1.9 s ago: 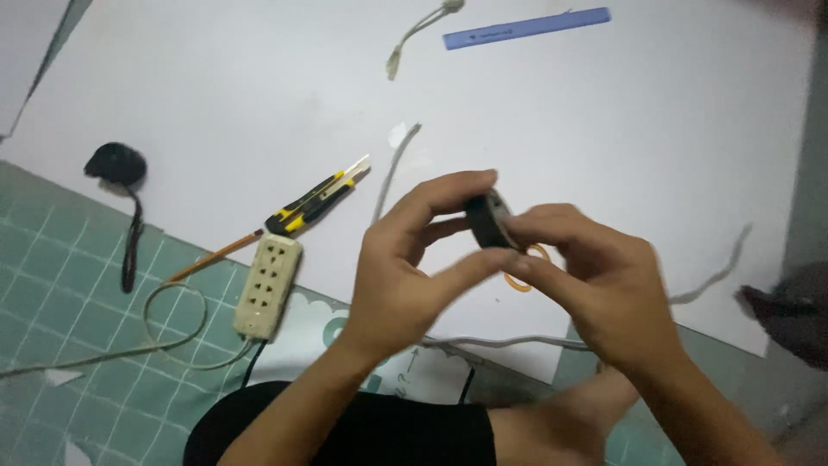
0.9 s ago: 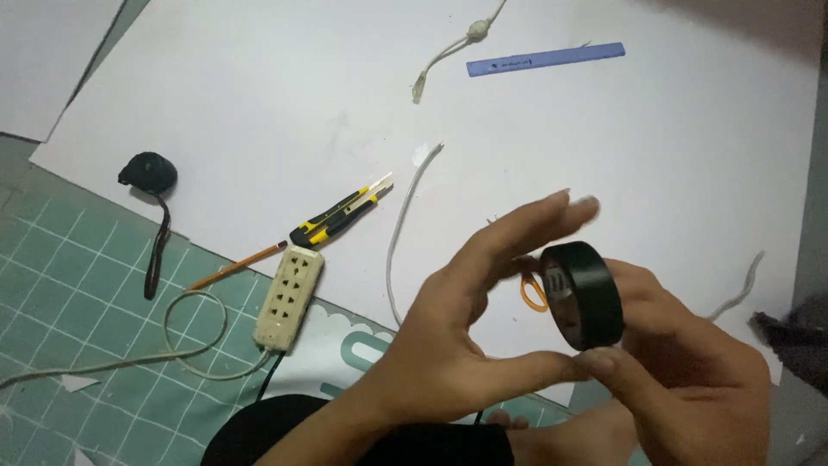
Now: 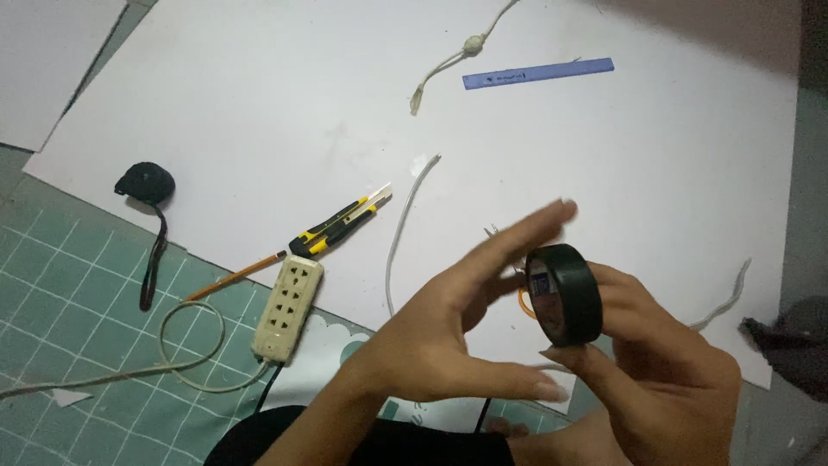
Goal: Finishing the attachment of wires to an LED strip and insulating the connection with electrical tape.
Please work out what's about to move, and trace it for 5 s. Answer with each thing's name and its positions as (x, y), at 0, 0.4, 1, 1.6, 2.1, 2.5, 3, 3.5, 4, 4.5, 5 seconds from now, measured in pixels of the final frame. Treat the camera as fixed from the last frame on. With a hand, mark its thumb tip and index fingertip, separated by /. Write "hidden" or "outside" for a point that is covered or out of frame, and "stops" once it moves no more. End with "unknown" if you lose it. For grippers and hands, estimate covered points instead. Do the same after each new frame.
black electrical tape roll: (563, 295) (553, 292) (580, 299) (590, 298) (588, 305) (597, 315) (614, 314) (606, 304) (592, 287) (593, 296) (590, 296)
left hand: (542, 398)/(554, 214) (563, 358)/(545, 199) (561, 348)/(565, 246) (583, 394)/(571, 215) (576, 364)/(586, 250) (562, 357)/(583, 239) (590, 380)/(596, 253) (585, 366)/(588, 249) (573, 338)/(567, 303) (579, 347)/(562, 309) (570, 337)/(555, 297)
right hand: (558, 362)/(562, 320) (572, 368)/(567, 307) (583, 362)/(586, 297) (585, 354)/(578, 316) (597, 369)/(578, 330) (632, 368)/(600, 320) (660, 365)/(616, 305) (630, 356)/(598, 316) (586, 360)/(589, 337) (592, 351)/(597, 338) (588, 349)/(585, 346)

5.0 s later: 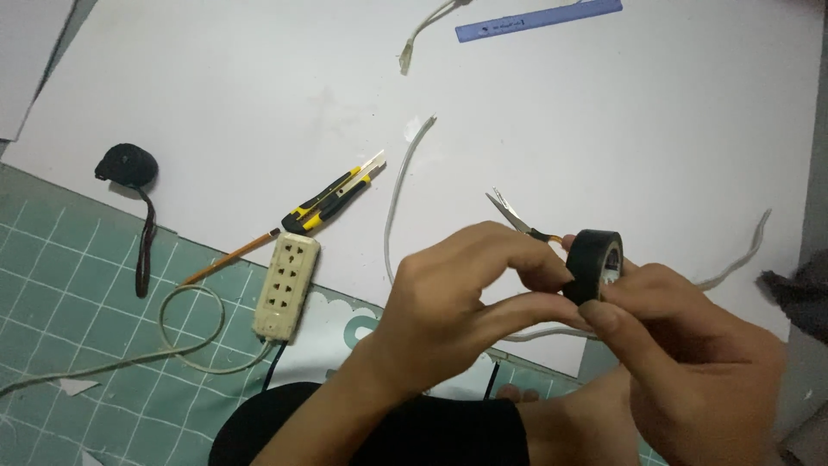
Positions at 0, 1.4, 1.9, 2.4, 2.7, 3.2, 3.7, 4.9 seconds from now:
black electrical tape roll: (594, 267) (597, 274) (593, 257) (582, 255) (572, 256) (568, 294) (552, 265) (461, 230)
left hand: (573, 314)/(554, 272) (567, 295)/(551, 279) (557, 287)/(535, 246) (543, 273)/(515, 254) (528, 268)/(527, 249) (536, 279)/(543, 243) (507, 262)/(510, 244) (444, 215)/(439, 217)
right hand: (594, 322)/(590, 319) (577, 345)/(590, 331) (577, 315)/(588, 298) (563, 315)/(576, 302) (540, 313)/(564, 291) (583, 296)/(564, 236) (569, 262)/(550, 202) (472, 223)/(457, 203)

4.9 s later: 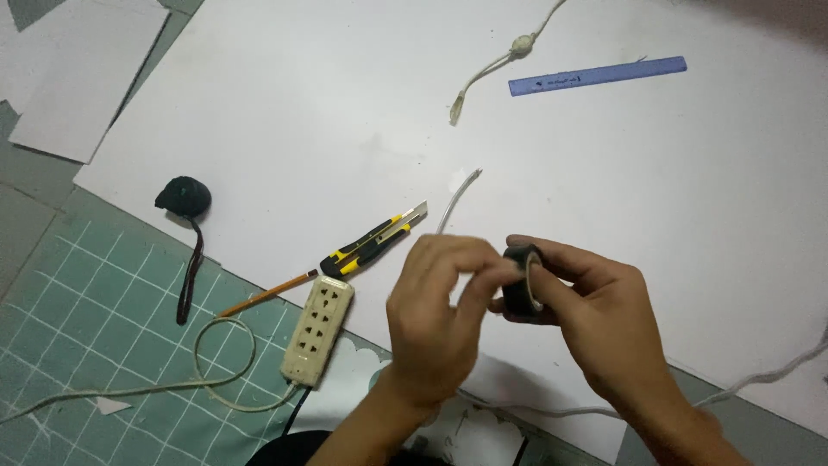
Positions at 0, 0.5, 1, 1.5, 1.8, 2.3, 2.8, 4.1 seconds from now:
black electrical tape roll: (521, 281) (475, 267) (521, 271) (585, 267) (591, 299) (610, 318) (623, 321) (662, 325)
long white LED strip: (556, 413) (556, 413) (556, 413) (555, 406) (599, 412) (592, 419) stops
left hand: (510, 269)/(505, 271) (477, 244)/(478, 241) (465, 233)/(463, 227) (473, 190)/(472, 192) (530, 264)/(549, 248) (557, 301)/(587, 272) (569, 305)/(602, 286) (578, 295)/(608, 297)
right hand: (531, 272)/(515, 247) (491, 310)/(501, 275) (522, 281)/(518, 282) (602, 275)/(565, 275) (605, 329)/(576, 314) (614, 356)/(594, 347) (630, 356)/(602, 337) (652, 371)/(635, 364)

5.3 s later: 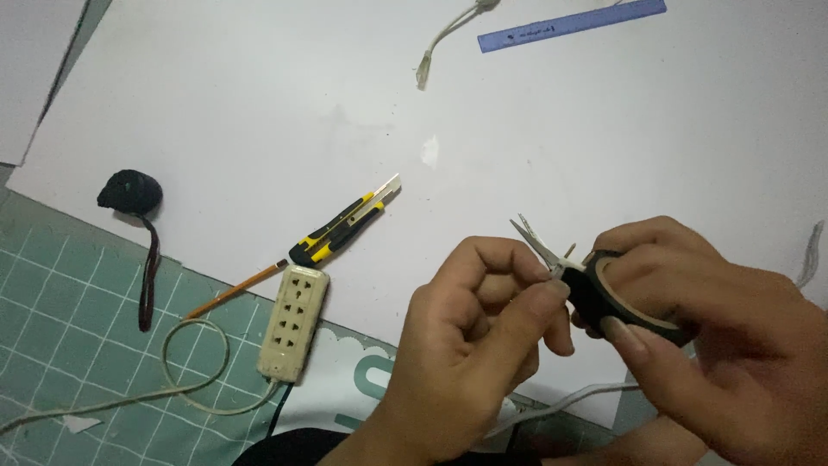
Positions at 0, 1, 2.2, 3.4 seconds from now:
black electrical tape roll: (627, 300) (627, 302) (625, 306) (599, 280)
left hand: (547, 299)/(550, 281) (563, 322)/(541, 286) (529, 293)/(529, 289) (537, 272)/(520, 277)
right hand: (616, 357)/(595, 352) (614, 356)/(600, 356) (615, 372)/(624, 385) (608, 344)/(576, 322)

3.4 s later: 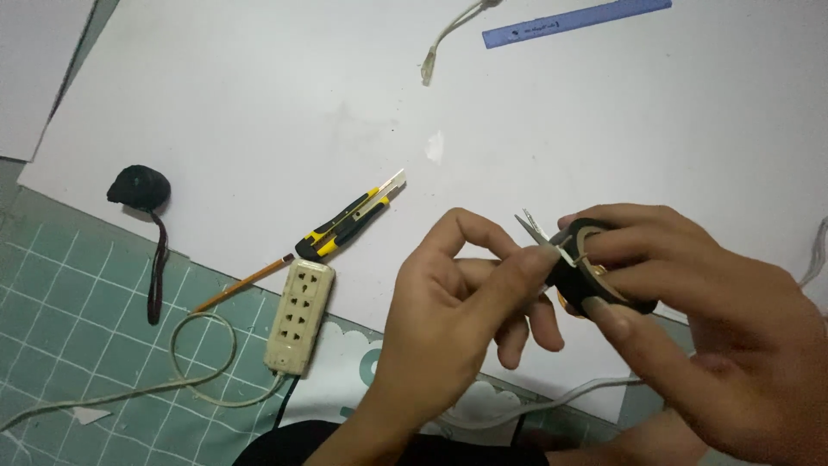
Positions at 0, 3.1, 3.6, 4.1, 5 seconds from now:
black electrical tape roll: (598, 269) hidden hidden hidden (569, 258)
long white LED strip: (556, 403) (547, 419) (548, 423) (554, 422) (572, 418)
left hand: (534, 259)/(518, 266) (482, 274)/(497, 272) (465, 272)/(484, 270) (465, 263)/(484, 268) (475, 276)/(485, 264)

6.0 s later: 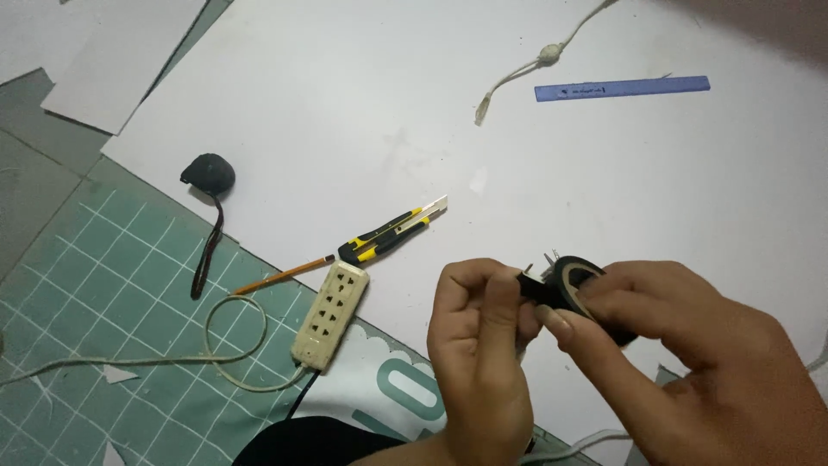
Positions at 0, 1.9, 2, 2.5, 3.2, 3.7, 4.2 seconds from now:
black electrical tape roll: (582, 295) hidden hidden hidden (590, 230) (583, 241) (540, 228)
long white LED strip: (582, 444) (592, 423) (590, 427) (592, 440) (595, 445) (593, 444) (585, 449)
left hand: (501, 282)/(515, 280) (555, 300)/(562, 281) (550, 299)/(561, 283) (531, 298)/(543, 276) (550, 288)/(557, 269) (569, 297)/(567, 268) (564, 277)/(557, 266)

